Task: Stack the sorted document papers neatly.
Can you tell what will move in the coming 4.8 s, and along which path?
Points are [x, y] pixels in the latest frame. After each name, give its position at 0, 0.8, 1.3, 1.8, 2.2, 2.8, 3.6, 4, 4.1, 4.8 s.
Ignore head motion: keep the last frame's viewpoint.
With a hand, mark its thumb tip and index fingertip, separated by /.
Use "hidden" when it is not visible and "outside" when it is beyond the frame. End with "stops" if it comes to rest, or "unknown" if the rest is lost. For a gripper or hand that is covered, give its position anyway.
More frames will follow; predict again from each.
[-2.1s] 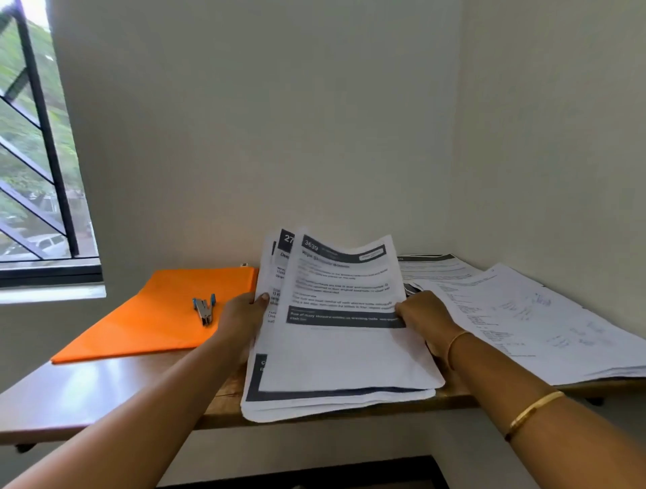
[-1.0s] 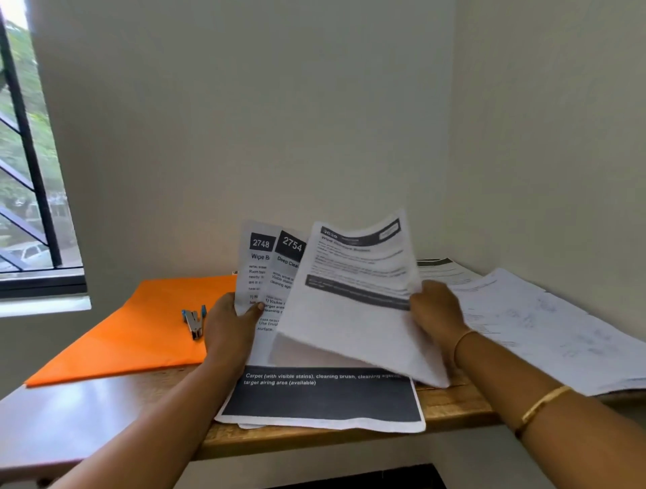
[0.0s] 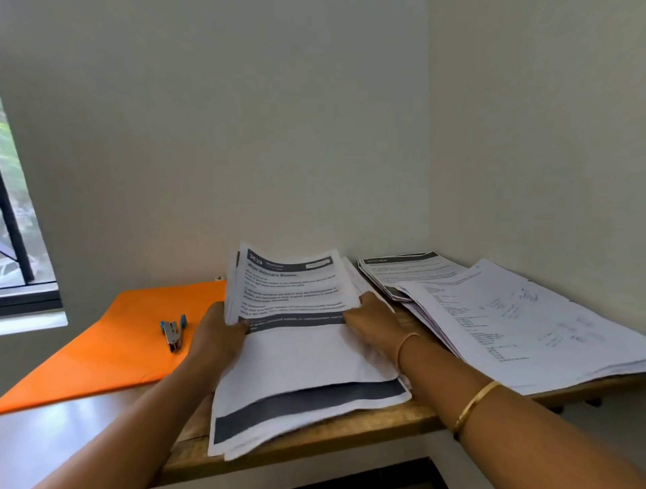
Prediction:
printed sheet titled Wipe Skincare Bottles: [298, 325] [325, 235] [369, 229] [336, 271] [324, 276] hidden hidden hidden hidden hidden
stack of numbered sheets with dark bands: [301, 343] [317, 241] [340, 223] [327, 278] [320, 283] [303, 283] [291, 271] [289, 264] [283, 268] [297, 282]
left hand: [245, 315]/[237, 308] [273, 284]/[270, 278] [310, 318]/[296, 307] [280, 295]/[277, 299] [274, 317]/[285, 277] [262, 293]/[248, 265] [294, 291]/[276, 287] [281, 290]/[280, 291] [276, 289]/[275, 292] [270, 283]/[266, 293]
right hand: [347, 312]/[352, 301] [359, 271]/[350, 266] [379, 268]/[368, 256] [377, 267]/[373, 272] [368, 274]/[366, 277] [364, 277]/[363, 280] [324, 278]/[318, 266] [291, 303]/[300, 252] [290, 303]/[305, 252] [367, 260]/[343, 268]

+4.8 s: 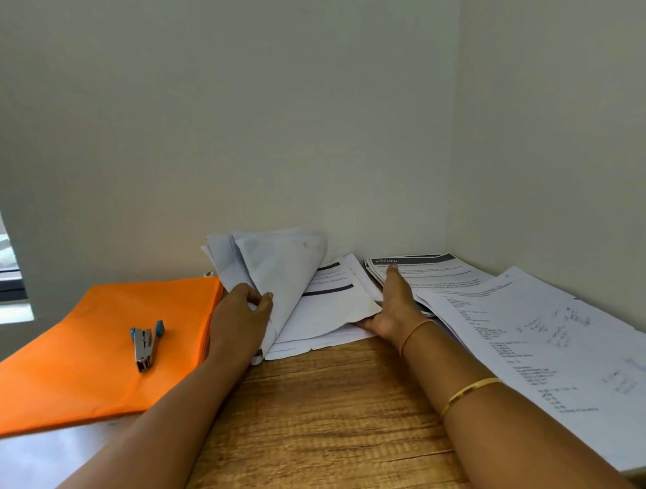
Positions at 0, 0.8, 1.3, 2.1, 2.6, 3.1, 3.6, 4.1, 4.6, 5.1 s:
printed sheet titled Wipe Skincare Bottles: hidden [311, 288] [308, 248] [303, 225] [302, 244] [305, 237] [307, 245] [316, 215] [296, 222] [217, 259]
stack of numbered sheets with dark bands: [298, 287] [309, 294] [306, 254] [301, 234] [302, 244] [303, 237] [307, 245] [316, 215] [296, 222] [220, 261]
stack of worksheets with handwritten notes: [318, 340] [318, 340] [318, 340] [318, 340] [318, 340] [318, 340] [318, 340] [318, 340] [318, 340] [310, 303]
left hand: [266, 288]/[261, 300] [323, 332]/[324, 309] [264, 279]/[251, 283] [247, 255]/[224, 229] [261, 258]/[221, 208] [245, 248]/[233, 225] [273, 270]/[272, 271] [270, 259]/[265, 254] [247, 270]/[250, 271] [231, 314]/[245, 303]
right hand: [382, 265]/[353, 272] [360, 270]/[340, 284] [362, 285]/[354, 258] [369, 242]/[367, 226] [351, 242]/[353, 228] [354, 235]/[352, 221] [340, 260]/[337, 249] [347, 247]/[351, 235] [368, 232]/[358, 241] [357, 313]/[366, 294]

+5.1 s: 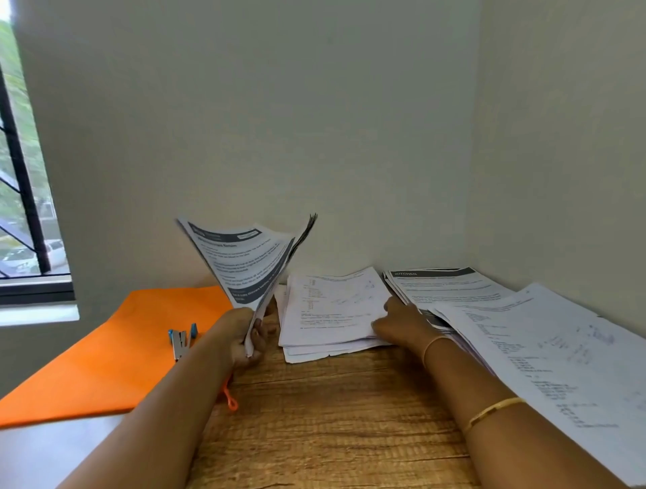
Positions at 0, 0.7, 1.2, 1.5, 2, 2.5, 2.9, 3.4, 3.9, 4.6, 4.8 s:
printed sheet titled Wipe Skincare Bottles: [247, 267] [254, 265] [258, 265] [287, 279] [308, 312] [308, 285] stops
stack of numbered sheets with dark bands: [250, 269] [257, 267] [260, 267] [287, 281] [308, 314] [308, 286] stops
stack of worksheets with handwritten notes: [333, 311] [326, 315] [329, 314] [379, 265] [425, 231] [350, 237] [313, 260] [323, 260] [328, 245] [326, 245] [326, 255]
left hand: [258, 319]/[271, 309] [267, 316]/[280, 310] [269, 315]/[282, 311] [253, 308]/[255, 316] [263, 321]/[250, 306] [269, 268]/[286, 284] [266, 281]/[262, 264] [278, 266]/[270, 260] [280, 257]/[273, 256] [284, 269]/[290, 277] [286, 276]/[291, 287]
right hand: [377, 323]/[385, 304] [379, 307]/[388, 296] [382, 318]/[376, 308] [428, 281]/[415, 277] [470, 272]/[457, 254] [402, 291]/[396, 270] [372, 288]/[372, 273] [383, 265]/[384, 254] [383, 259]/[385, 243] [375, 270]/[372, 255] [374, 275]/[369, 262]

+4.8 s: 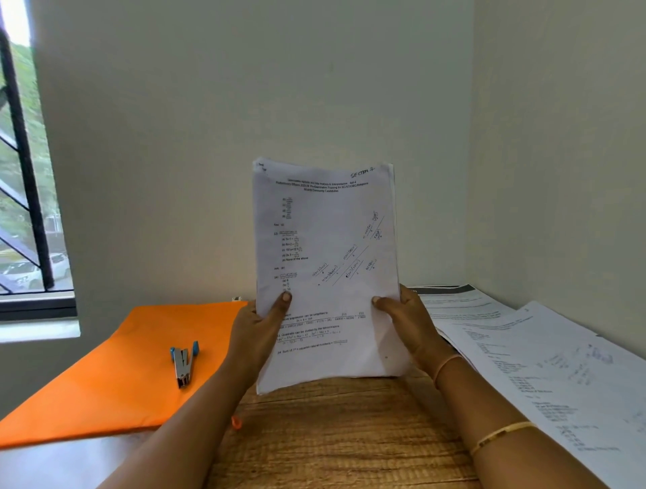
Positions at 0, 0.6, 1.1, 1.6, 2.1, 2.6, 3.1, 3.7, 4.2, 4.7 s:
stack of worksheets with handwritten notes: [327, 274] [332, 274] [329, 303] [328, 341] [327, 358] [353, 382] stops
stack of worksheets with handwritten notes: [565, 378] [565, 378] [565, 378] [565, 378] [565, 378] [565, 378] [572, 396] [547, 364] [564, 346] [595, 248]
left hand: [288, 295]/[293, 305] [295, 296]/[296, 307] [296, 319]/[296, 322] [280, 340]/[280, 339] [269, 346]/[269, 325] [294, 314]/[304, 291] [498, 387]/[485, 365] [520, 397]/[511, 372] [503, 304]/[491, 313] [440, 300]/[449, 326]
right hand: [374, 294]/[370, 281] [376, 296]/[373, 282] [374, 310]/[370, 299] [377, 338]/[379, 336] [381, 337]/[389, 331] [406, 317]/[411, 314] [615, 380]/[616, 357] [566, 384]/[564, 358] [619, 327]/[589, 323] outside/[625, 129]

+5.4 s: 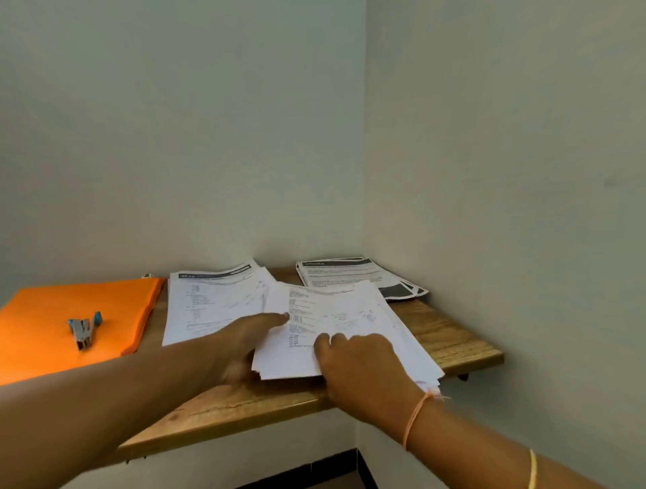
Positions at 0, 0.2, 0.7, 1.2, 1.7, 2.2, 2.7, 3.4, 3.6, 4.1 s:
stack of worksheets with handwritten notes: [341, 328] [339, 328] [335, 317] [327, 240] [319, 240] [324, 247] [326, 233] [323, 234] [332, 242] [276, 264]
left hand: [289, 318]/[290, 326] [290, 332]/[287, 326] [294, 312]/[285, 290] [274, 258]/[262, 236] [272, 249]/[254, 228] [275, 251]/[265, 238] [278, 257]/[273, 247] [284, 277]/[284, 273] [286, 294]/[283, 283] [217, 279]/[205, 263]
right hand: [317, 355]/[316, 332] [295, 383]/[321, 348] [367, 308]/[382, 293] [386, 244]/[379, 239] [377, 247]/[373, 237] [373, 261]/[369, 245] [376, 263]/[372, 250] [375, 273]/[370, 260] [377, 282]/[372, 271] [336, 286]/[325, 275]

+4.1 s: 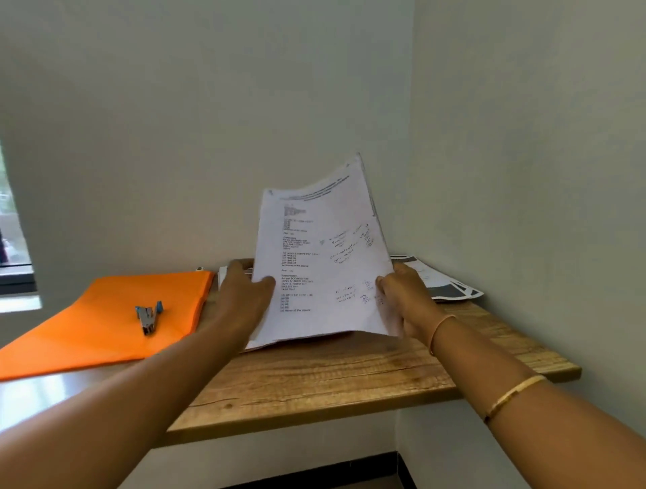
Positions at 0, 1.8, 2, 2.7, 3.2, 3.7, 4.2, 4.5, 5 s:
stack of worksheets with handwritten notes: [321, 260] [311, 340] stops
stack of sheets with dark KITCHEN header: [434, 282] [419, 279] [418, 277] [395, 248] [407, 212] [429, 203] [453, 219] [457, 231] [454, 232]
left hand: [266, 274]/[255, 258] [380, 277]/[381, 277] [382, 282]/[378, 277] [356, 257]/[354, 247] [351, 257]/[351, 243] [369, 231]/[352, 211] [395, 244]/[379, 218] [397, 248]/[382, 225] [398, 258]/[380, 229]
right hand: [384, 285]/[372, 273] [433, 301]/[448, 296] [435, 301]/[448, 294] [459, 274]/[471, 271] [445, 235]/[444, 235] [486, 222]/[481, 213] [501, 237]/[500, 230] [511, 236]/[504, 231] [505, 238]/[507, 235]

